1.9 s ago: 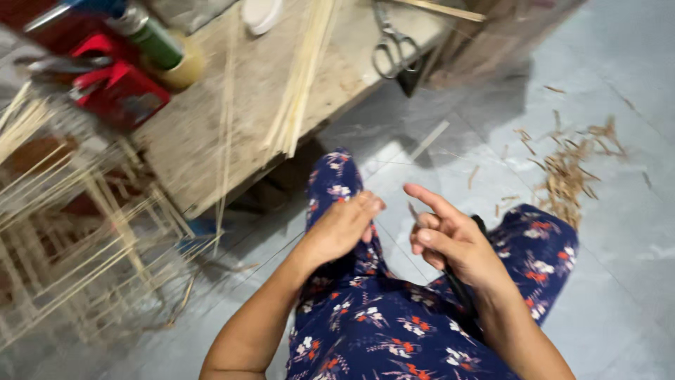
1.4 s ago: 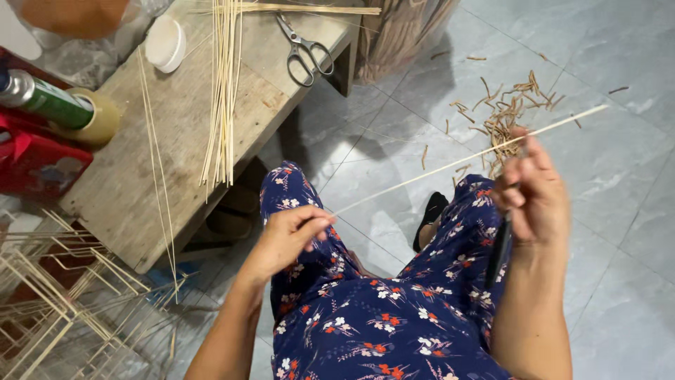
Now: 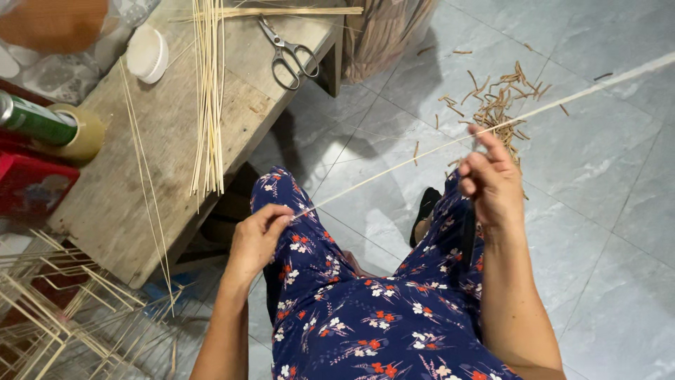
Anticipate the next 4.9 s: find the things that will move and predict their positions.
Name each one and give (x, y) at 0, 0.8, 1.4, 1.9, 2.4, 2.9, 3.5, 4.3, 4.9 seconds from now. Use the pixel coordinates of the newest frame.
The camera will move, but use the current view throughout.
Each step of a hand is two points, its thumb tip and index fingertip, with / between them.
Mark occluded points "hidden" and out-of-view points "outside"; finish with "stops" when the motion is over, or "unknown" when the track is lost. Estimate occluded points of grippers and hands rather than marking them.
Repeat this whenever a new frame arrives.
black-handled knife: (470, 216) (389, 238) (427, 248) stops
thin bamboo strip: (469, 137) (370, 182) (369, 165) (405, 170) stops
left hand: (288, 219)/(290, 212) (378, 167)/(387, 144) (376, 175)/(376, 149) (392, 191)/(397, 164) (390, 192)/(398, 166) (392, 192)/(398, 166) (390, 191)/(397, 167) (391, 193)/(395, 172) (390, 190)/(396, 166)
right hand: (471, 154)/(473, 129) (372, 237)/(361, 216) (416, 213)/(395, 181) (429, 206)/(412, 170) (426, 209)/(411, 174) stops

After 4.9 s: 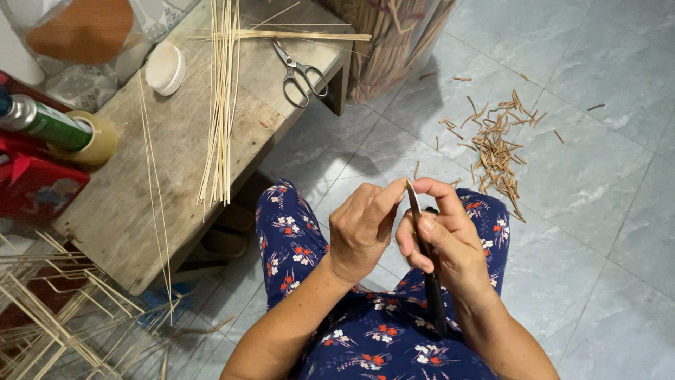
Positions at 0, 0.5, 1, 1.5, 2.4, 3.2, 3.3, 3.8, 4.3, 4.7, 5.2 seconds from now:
black-handled knife: (427, 260) (430, 257) (426, 256) (432, 259) (411, 228) (520, 195) (537, 188) (573, 180) (424, 220) (443, 200) (430, 217)
thin bamboo strip: (407, 182) (409, 183) (401, 187) (405, 190) (513, 128) (442, 163) (427, 169) (340, 180) (447, 154) (461, 175) (459, 164)
thin bamboo strip: hidden hidden hidden hidden hidden hidden hidden (335, 172) (443, 152) (459, 177) (465, 176)
left hand: (395, 202)/(403, 179) (394, 199)/(403, 180) (391, 196)/(396, 184) (398, 202)/(401, 191) (374, 207)/(369, 197) (248, 248)/(248, 243) (230, 254)/(230, 248) (209, 249)/(210, 243) (334, 211)/(334, 209) (346, 207)/(346, 206) (339, 215)/(339, 217)
right hand: (427, 218)/(413, 187) (428, 211)/(414, 186) (419, 210)/(405, 184) (425, 212)/(409, 185) (390, 220)/(402, 189) (519, 145)/(527, 126) (539, 134)/(548, 117) (596, 123)/(601, 112) (420, 182)/(400, 174) (443, 171)/(432, 180) (413, 191)/(409, 190)

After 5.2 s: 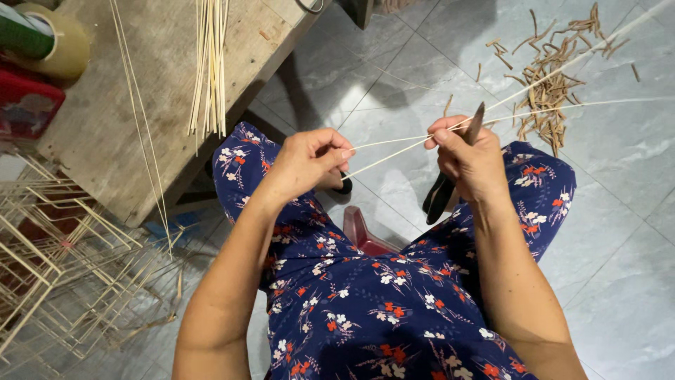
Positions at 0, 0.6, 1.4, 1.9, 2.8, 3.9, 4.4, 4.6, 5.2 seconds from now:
black-handled knife: (456, 164) (447, 176) (457, 180) (447, 188) (523, 184) (428, 223) (434, 214) (433, 218) (448, 239)
thin bamboo strip: (506, 99) (522, 71) (582, 55) (518, 64) (553, 47) (424, 49) (455, 67) (452, 67) (392, 46)
thin bamboo strip: (512, 116) (517, 74) (464, 60) (500, 50) (529, 149) (387, 41) (418, 59) (422, 61) (370, 44)
left hand: (349, 153)/(349, 156) (390, 172)/(391, 173) (385, 172)/(390, 170) (390, 188)/(398, 190) (371, 183)/(379, 188) (359, 172)/(367, 171) (381, 185)/(390, 186) (385, 185)/(394, 185) (361, 172)/(370, 172)
right hand: (440, 131)/(436, 130) (421, 144)/(418, 148) (444, 136)/(433, 142) (433, 150)/(423, 142) (552, 138)/(546, 139) (418, 179)/(398, 172) (417, 193)/(416, 143) (418, 191)/(415, 150) (424, 202)/(412, 168)

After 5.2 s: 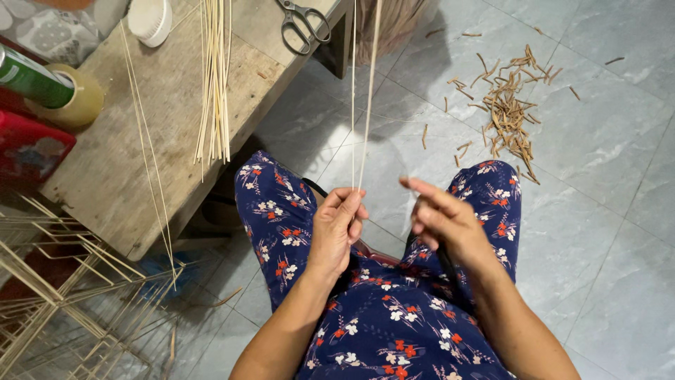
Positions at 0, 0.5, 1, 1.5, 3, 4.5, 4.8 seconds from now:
black-handled knife: (440, 248) (424, 235) (443, 217) (447, 219) (427, 234) (413, 237) (405, 233)
thin bamboo strip: (371, 90) (473, 108) (485, 126) (495, 124) (429, 161) (414, 163) (415, 152)
thin bamboo strip: (353, 90) (407, 99) (391, 109) (418, 125) (215, 64) (137, 115) (148, 147)
left hand: (355, 195)/(363, 196) (376, 217)/(377, 217) (357, 226)/(359, 225) (331, 211)/(346, 214) (224, 163)/(227, 150) (161, 215)/(142, 204) (335, 225)/(343, 210)
right hand: (414, 216)/(400, 188) (402, 216)/(394, 188) (428, 193)/(422, 174) (430, 195)/(426, 175) (406, 209)/(398, 191) (393, 213)/(385, 199) (388, 215)/(379, 196)

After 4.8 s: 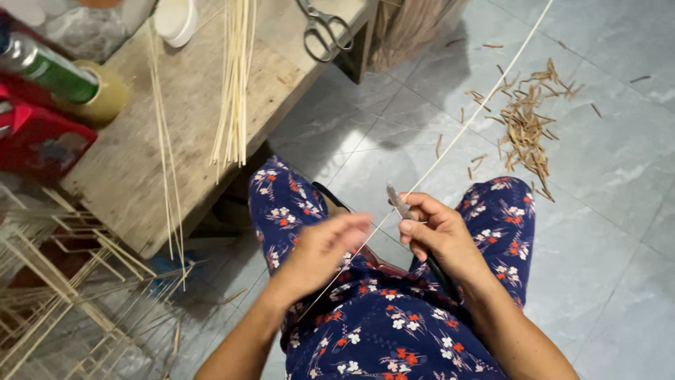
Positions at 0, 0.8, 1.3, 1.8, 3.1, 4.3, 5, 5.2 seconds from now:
black-handled knife: (422, 243) (450, 232) (430, 248) (442, 235) (481, 213) (438, 243) (447, 235) (450, 237)
thin bamboo strip: (438, 161) (464, 163) (473, 134) (461, 162) (408, 221) (458, 135) (443, 87) (462, 105)
left hand: (352, 230)/(361, 215) (351, 255)/(359, 248) (390, 231)/(398, 226) (386, 239)/(393, 232) (319, 276)/(328, 268) (395, 209)/(404, 205) (393, 162)/(400, 160) (402, 191)/(412, 186)
right hand: (405, 224)/(397, 203) (434, 214)/(429, 192) (412, 232)/(406, 208) (425, 221)/(419, 198) (476, 181)/(478, 165) (417, 214)/(431, 175) (432, 207)/(429, 180) (433, 214)/(429, 180)

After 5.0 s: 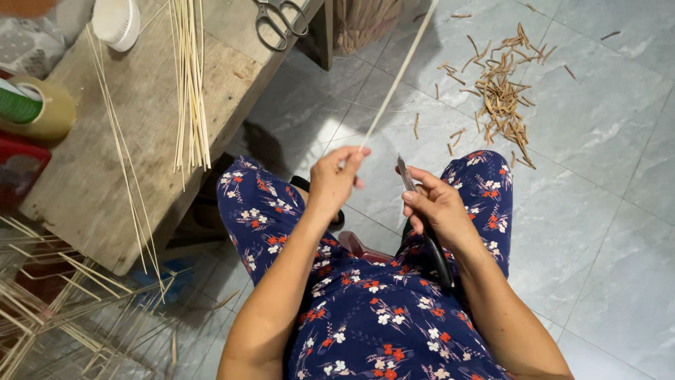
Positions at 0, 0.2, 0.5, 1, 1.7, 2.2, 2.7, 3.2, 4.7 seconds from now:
black-handled knife: (423, 222) (423, 224) (420, 227) (431, 229) (483, 201) (461, 207) (444, 200) (444, 215) (434, 225)
thin bamboo strip: (401, 72) (419, 89) (444, 121) (444, 140) (410, 169) (478, 153) (398, 180) (253, 162) (386, 186)
left hand: (360, 154)/(368, 151) (370, 183)/(380, 176) (378, 207)/(387, 198) (366, 222)/(377, 215) (335, 232)/(348, 230) (357, 212)/(368, 208) (330, 216)/(340, 215) (259, 165)/(261, 153) (344, 197)/(348, 185)
right hand: (404, 195)/(401, 168) (403, 203)/(398, 169) (400, 209)/(393, 182) (417, 205)/(415, 169) (468, 184)/(479, 135) (441, 187)/(440, 156) (436, 174)/(432, 155) (439, 179)/(431, 162) (423, 209)/(411, 173)

